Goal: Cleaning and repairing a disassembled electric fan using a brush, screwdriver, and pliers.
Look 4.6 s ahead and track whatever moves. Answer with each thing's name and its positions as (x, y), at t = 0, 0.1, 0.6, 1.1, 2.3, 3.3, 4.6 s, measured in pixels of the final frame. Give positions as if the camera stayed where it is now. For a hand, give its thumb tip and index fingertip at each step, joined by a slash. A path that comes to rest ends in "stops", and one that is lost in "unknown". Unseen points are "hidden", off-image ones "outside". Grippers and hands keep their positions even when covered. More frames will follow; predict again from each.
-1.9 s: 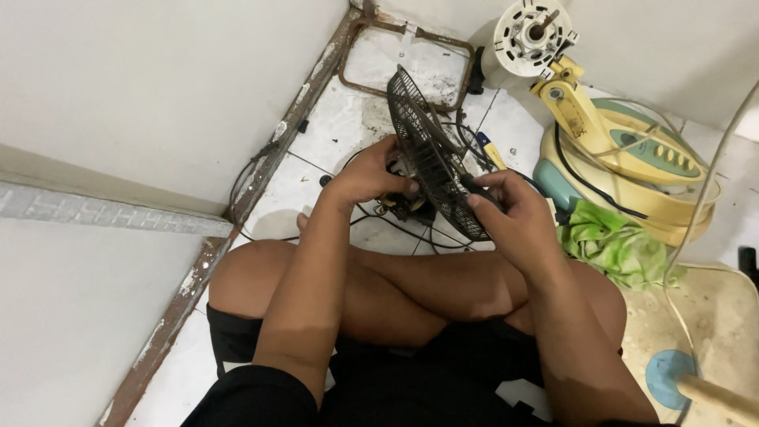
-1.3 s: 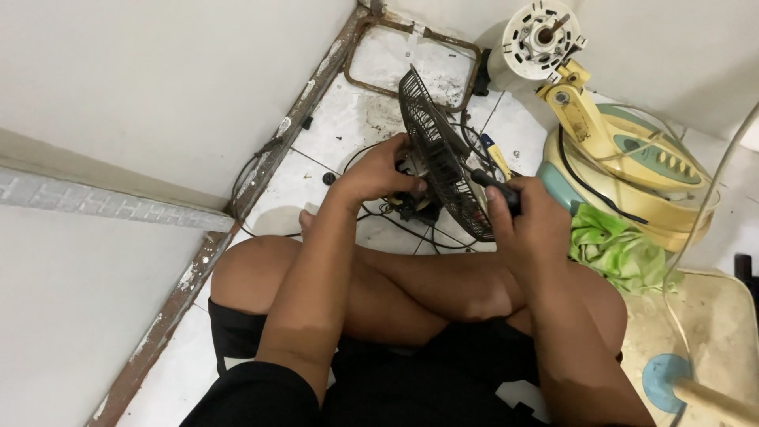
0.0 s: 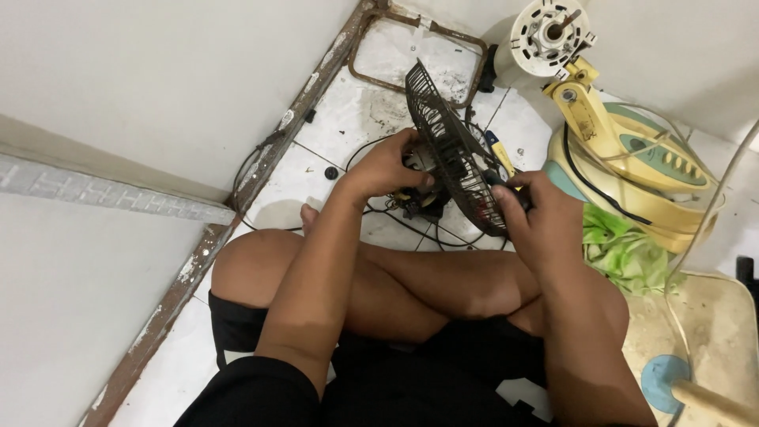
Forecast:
right hand: (497, 191)/(511, 185) (505, 181)/(516, 180) (501, 183)/(513, 176) (503, 193)/(515, 178) (512, 186)/(516, 173) (503, 192)/(505, 175) (501, 182)/(510, 194)

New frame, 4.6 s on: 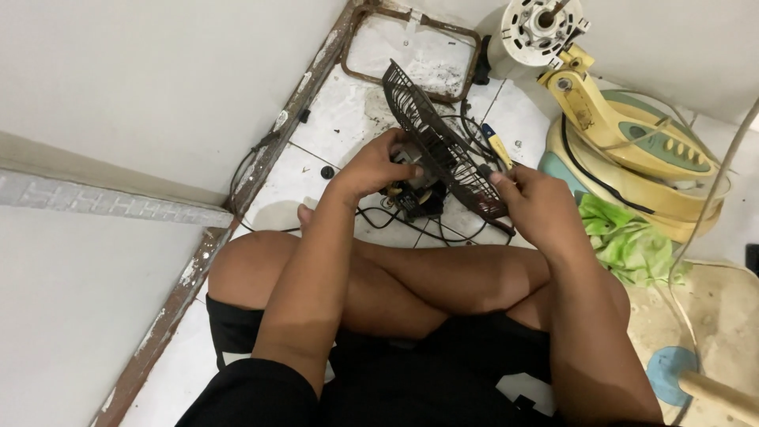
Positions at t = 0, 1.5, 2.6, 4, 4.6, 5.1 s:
black wire fan head with metal blades: (442, 145) (450, 147) (454, 147) (457, 150) (465, 159) (434, 136)
black-handled screwdriver: (492, 173) (509, 174) (506, 169) (504, 167) (529, 180) (612, 143)
left hand: (419, 173)/(413, 135) (425, 177)/(415, 138) (430, 182)/(418, 140) (432, 182)/(421, 143) (433, 191)/(431, 140) (409, 167)/(407, 115)
right hand: (496, 176)/(506, 187) (501, 177)/(510, 173) (496, 180)/(500, 162) (495, 174)/(506, 159) (518, 174)/(531, 172) (648, 148)/(625, 145)

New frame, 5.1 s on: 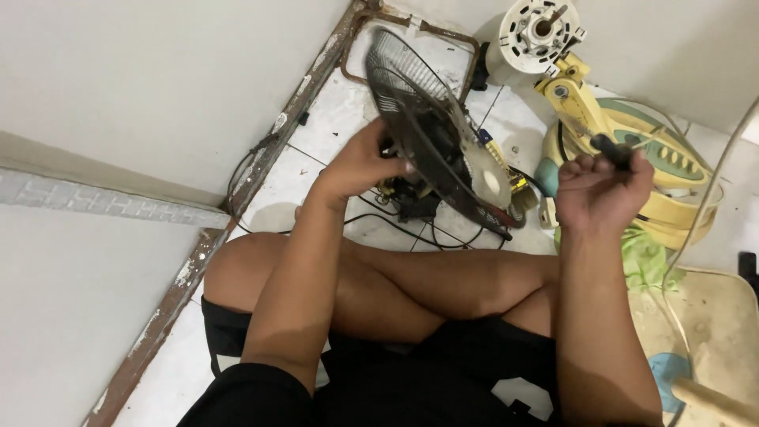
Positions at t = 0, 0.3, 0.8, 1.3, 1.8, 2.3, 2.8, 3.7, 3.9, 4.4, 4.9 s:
black wire fan head with metal blades: (434, 140) (400, 92) (407, 98) (412, 108) (403, 112) (396, 122) (382, 121) (401, 138) (399, 138) stops
black-handled screwdriver: (607, 147) (544, 137) (527, 128) (509, 118) (495, 113) (490, 143) hidden hidden hidden hidden hidden
yellow paintbrush with blue tip: (499, 159) (499, 159) hidden hidden hidden hidden (502, 156) (495, 165) (517, 150) (460, 146) (476, 142)
left hand: (410, 170)/(407, 119) (377, 131)/(372, 88) (386, 153)/(369, 94) (397, 155)/(377, 94) (299, 85)/(333, 89) (316, 91)/(326, 96) (300, 87)/(316, 93) (347, 131)/(344, 118) (349, 121)/(343, 119) (337, 103)/(340, 114) (336, 101)/(341, 119)
right hand: (642, 152)/(619, 149) (544, 150)/(548, 125) (479, 175)/(484, 152) (510, 151)/(496, 106) (480, 155)/(491, 103) (473, 148)/(489, 129) (512, 172)/(519, 163) (499, 181)/(517, 167) (513, 163)/(524, 159) (452, 153)/(456, 154) (468, 147)/(468, 148)

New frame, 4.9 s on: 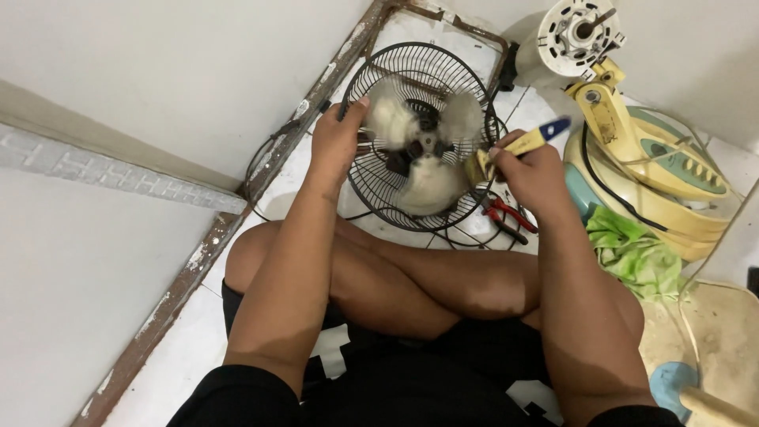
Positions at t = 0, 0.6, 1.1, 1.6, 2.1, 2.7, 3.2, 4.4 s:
yellow paintbrush with blue tip: (512, 149) (529, 143) (515, 140) (522, 136) (535, 126) (557, 123) (457, 173) (514, 139)
left hand: (364, 98)/(367, 115) (361, 95)/(365, 116) (359, 95)/(364, 112) (347, 99)/(352, 111) (338, 96)/(352, 115) (344, 96)/(355, 113) (344, 98)/(352, 115) (349, 97)/(356, 106)
right hand: (497, 153)/(496, 153) (515, 144)/(514, 145) (505, 138)/(506, 138) (510, 134)/(512, 134) (525, 122)/(528, 120) (548, 118)/(549, 121) (449, 180)/(443, 172) (500, 149)/(501, 127)

